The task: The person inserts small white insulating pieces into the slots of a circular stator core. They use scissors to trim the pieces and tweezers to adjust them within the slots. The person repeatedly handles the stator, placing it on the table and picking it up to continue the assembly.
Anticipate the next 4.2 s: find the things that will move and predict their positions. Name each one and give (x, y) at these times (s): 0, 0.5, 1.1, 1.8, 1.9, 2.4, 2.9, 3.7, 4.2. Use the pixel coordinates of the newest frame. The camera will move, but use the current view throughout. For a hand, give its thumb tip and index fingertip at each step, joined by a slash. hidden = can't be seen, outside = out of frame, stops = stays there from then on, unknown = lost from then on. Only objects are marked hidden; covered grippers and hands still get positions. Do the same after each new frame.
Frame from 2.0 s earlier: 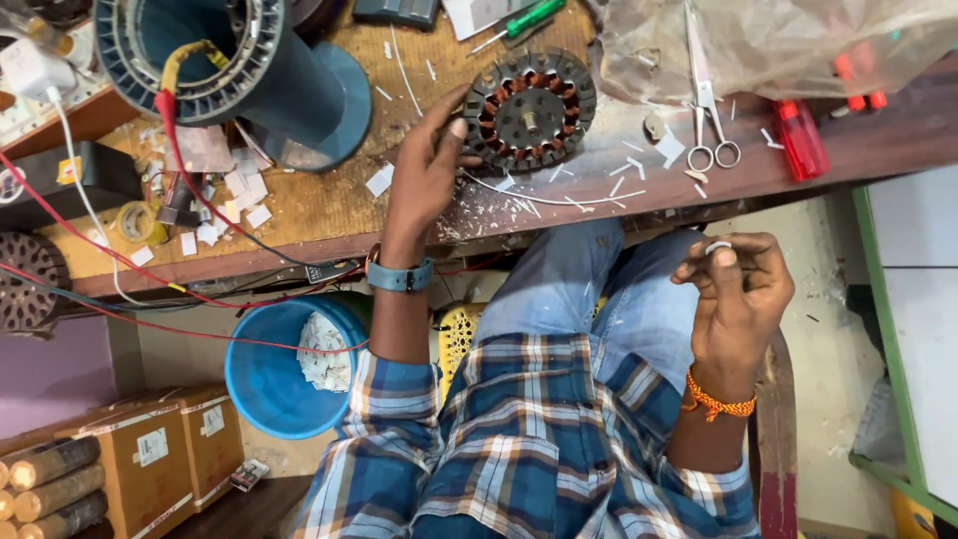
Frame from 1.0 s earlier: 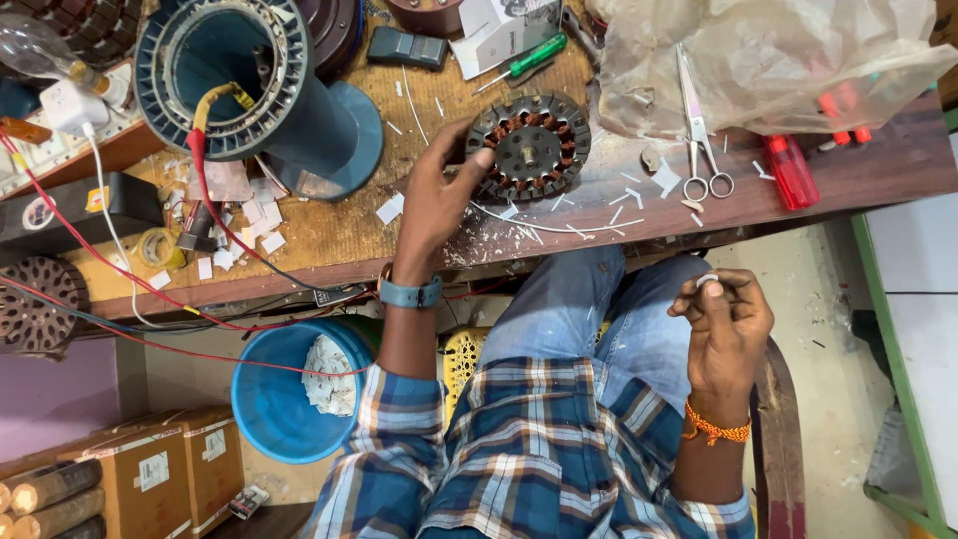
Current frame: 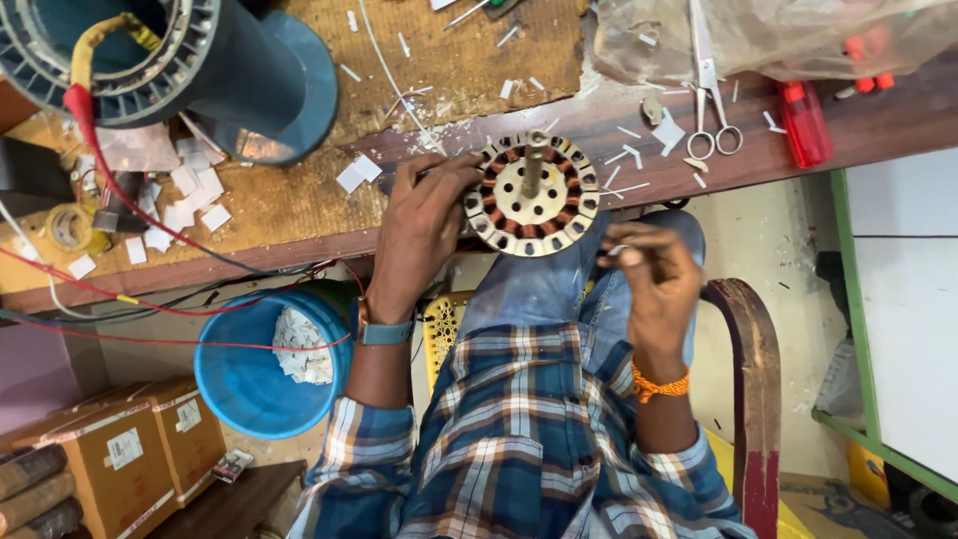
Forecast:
circular stator core with copper windings and shaft: (531, 193) (528, 197) (534, 178) (456, 112) (456, 120) (483, 135) (507, 132) (539, 112) (550, 117)
small white insulating piece: (617, 250) (585, 247) (603, 217) (526, 176) (498, 165) (497, 161) (517, 146) (554, 119) (562, 130)
left hand: (456, 208)/(475, 172) (496, 239)/(482, 172) (508, 242)/(493, 171) (429, 115)/(409, 68) (432, 131)/(409, 81) (491, 171)/(469, 105) (495, 150)/(493, 109) (527, 140)/(528, 91) (540, 148)/(549, 98)
right hand: (629, 249)/(625, 242) (594, 245)/(590, 240) (616, 221)/(613, 213) (542, 176)/(544, 165) (513, 165)/(513, 153) (515, 166)/(509, 155) (542, 165)/(543, 157) (582, 119)/(570, 110) (596, 131)/(579, 121)

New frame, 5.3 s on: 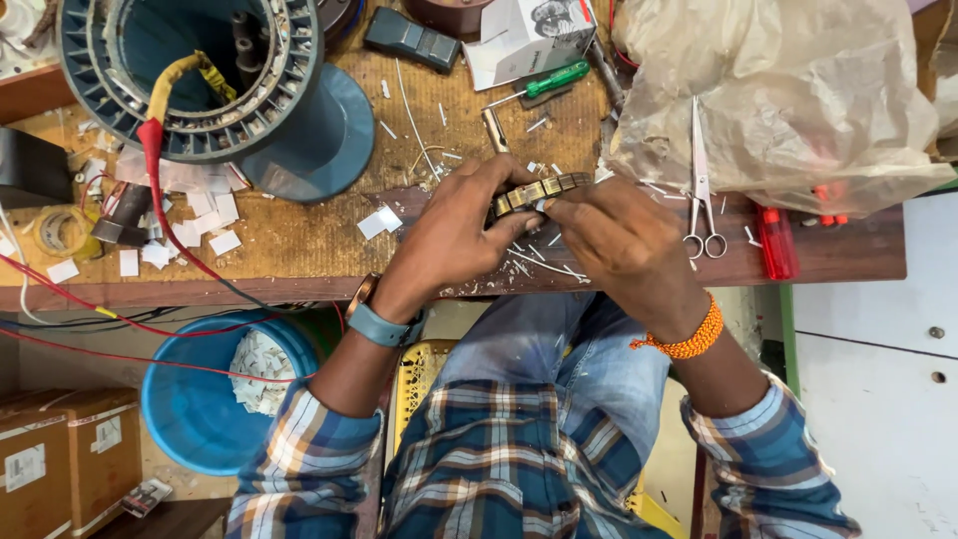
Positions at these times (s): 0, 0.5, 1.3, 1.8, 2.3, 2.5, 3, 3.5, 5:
circular stator core with copper windings and shaft: (539, 195) (560, 185) (508, 206) (510, 237) (509, 263) (511, 273) (511, 278) (509, 277) (522, 248)
small white insulating piece: (539, 204) (529, 209) (515, 216) (518, 250) hidden hidden hidden hidden hidden
left hand: (537, 222)/(523, 178) (550, 215)/(546, 164) (519, 224)/(497, 167) (521, 257)/(495, 216) (514, 279)/(495, 240) (514, 285)/(496, 252) (512, 294)/(504, 250) (511, 301)/(498, 265) (512, 258)/(513, 235)
right hand: (564, 220)/(554, 205) (568, 212)/(561, 198) (523, 229)/(537, 168) (528, 262)/(534, 213) (533, 285)/(531, 241) (542, 294)/(534, 251) (547, 302)/(544, 238) (539, 303)/(532, 252) (554, 263)/(549, 222)

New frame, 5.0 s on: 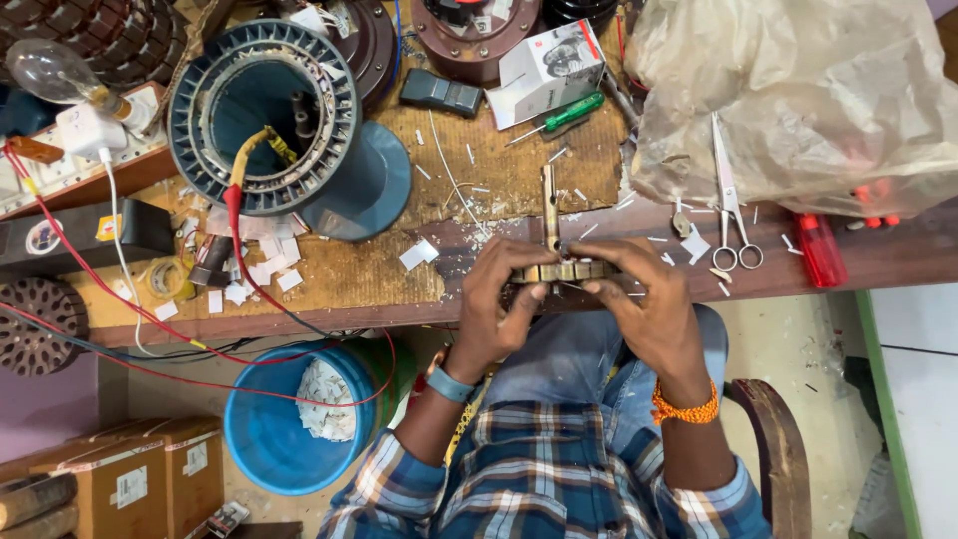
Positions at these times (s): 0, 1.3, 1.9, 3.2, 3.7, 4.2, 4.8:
circular stator core with copper windings and shaft: (557, 273) (558, 298) (568, 306) (534, 183) (534, 171) stops
small white insulating piece: (412, 258) (412, 258) (412, 258) (412, 258) (412, 258) (490, 300) (571, 310)
steel scissors: (729, 201) (729, 201) (729, 201) (729, 201) (729, 201) (749, 190) (724, 329)
left hand: (546, 282)/(545, 260) (534, 313)/(551, 275) (537, 326)/(568, 291) (400, 289)/(398, 267) (431, 268)/(418, 244) (472, 295)/(466, 284) (555, 297)/(558, 290)
right hand: (589, 285)/(581, 245) (592, 306)/(590, 268) (595, 309)/(599, 289) (552, 165)/(557, 139) (799, 273)/(786, 270) (719, 251)/(753, 242) (685, 372)/(680, 333)

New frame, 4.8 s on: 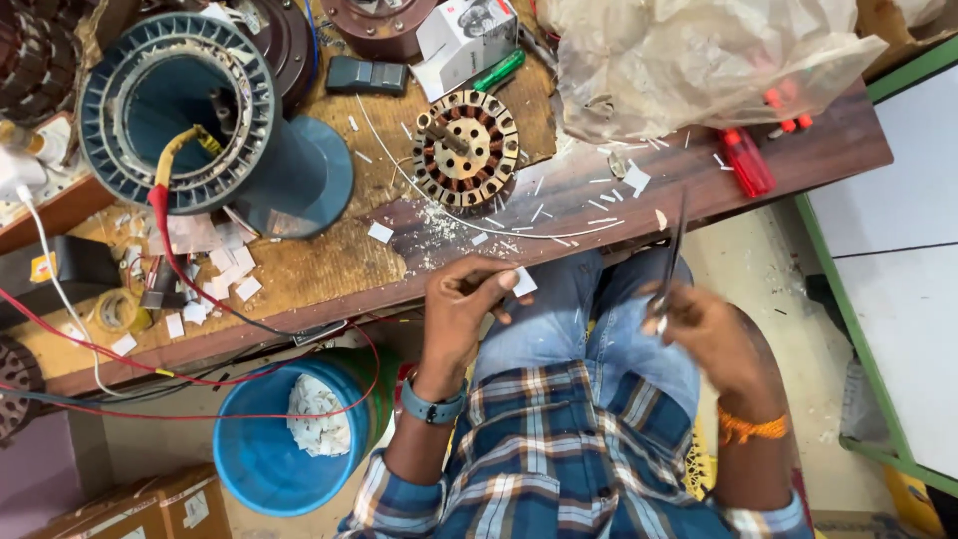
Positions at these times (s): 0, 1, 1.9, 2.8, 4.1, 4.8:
small white insulating piece: (522, 281) (518, 292) (574, 310) (527, 298) (515, 292) (496, 276)
steel scissors: (669, 273) (560, 334) (660, 272) (553, 335) (539, 343) (600, 310)
left hand: (513, 277)/(515, 270) (512, 283)/(514, 285) (568, 309)/(572, 293) (517, 288)/(521, 282) (505, 287)/(509, 281) (493, 270)/(500, 257)
right hand: (652, 326)/(642, 291) (579, 388)/(559, 374) (591, 312)/(594, 286) (562, 425)/(529, 364) (542, 422)/(532, 375) (580, 361)/(572, 334)

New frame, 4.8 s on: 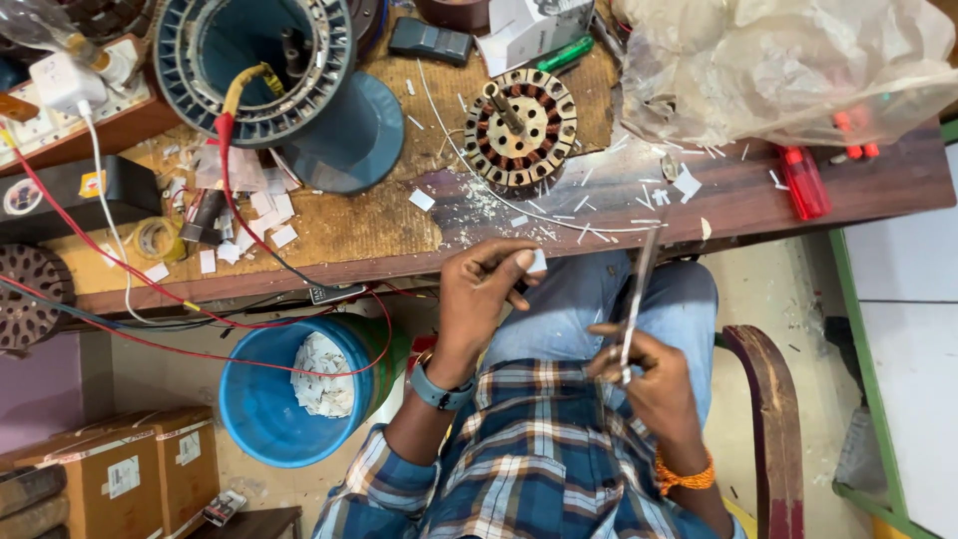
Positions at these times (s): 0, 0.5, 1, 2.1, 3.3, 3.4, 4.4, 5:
small white insulating piece: (536, 260) (538, 263) (563, 283) (545, 292) (559, 300) (558, 291) (584, 304) (575, 291)
steel scissors: (633, 311) (717, 147) (716, 130) stops
left hand: (528, 256)/(536, 244) (528, 265)/(529, 261) (550, 283)/(553, 283) (538, 294)/(535, 288) (554, 303)/(561, 291) (557, 305)/(561, 283) (577, 314)/(578, 297) (571, 296)/(571, 282)
right hand: (597, 361)/(593, 334) (716, 197)/(732, 170) (584, 286)/(578, 259) (556, 296)/(551, 280) (567, 305)/(571, 283) (571, 301)/(574, 280) (597, 298)/(596, 255) (580, 298)/(582, 289)

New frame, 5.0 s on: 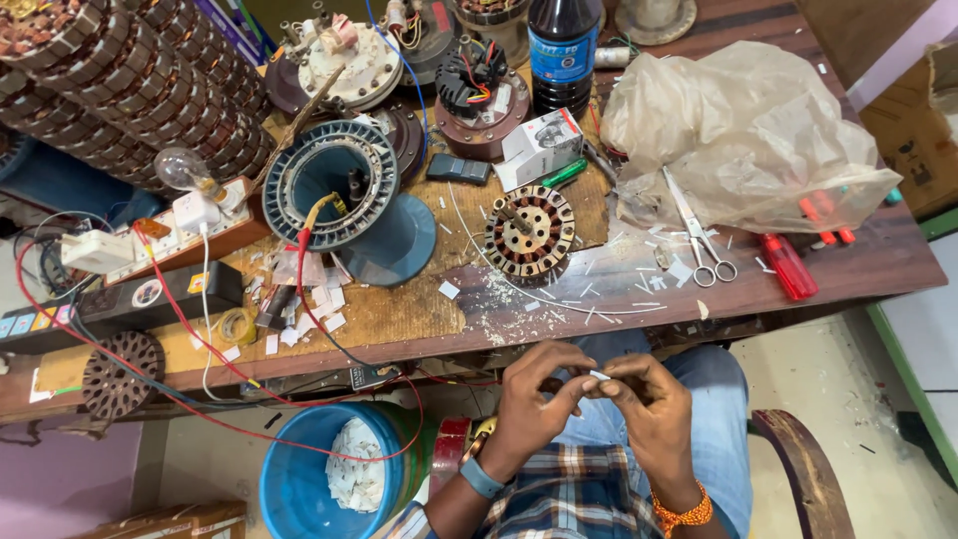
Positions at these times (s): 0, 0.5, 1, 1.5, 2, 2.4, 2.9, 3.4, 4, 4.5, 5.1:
small white insulating piece: (599, 376) (601, 380) (598, 381) (618, 369) (638, 357) (645, 371) (628, 360) (623, 360) (624, 357) (603, 319) hidden
left hand: (593, 380)/(592, 366) (593, 385)/(588, 373) (589, 379)/(588, 368) (599, 397)/(593, 387) (551, 288)/(537, 276) (531, 232)/(496, 222) (527, 244)/(513, 244) (537, 250)/(527, 243) (530, 250)/(526, 247) (523, 242)/(524, 245) (559, 244)/(550, 247)
right hand: (605, 383)/(607, 374) (604, 385)/(605, 371) (601, 384)/(603, 374) (607, 391)/(598, 391) (645, 353)/(637, 349) (651, 366)/(646, 363) (637, 360)/(633, 358) (634, 362)/(629, 358) (634, 359)/(629, 355) (615, 322)/(614, 314) (591, 266)/(599, 254)

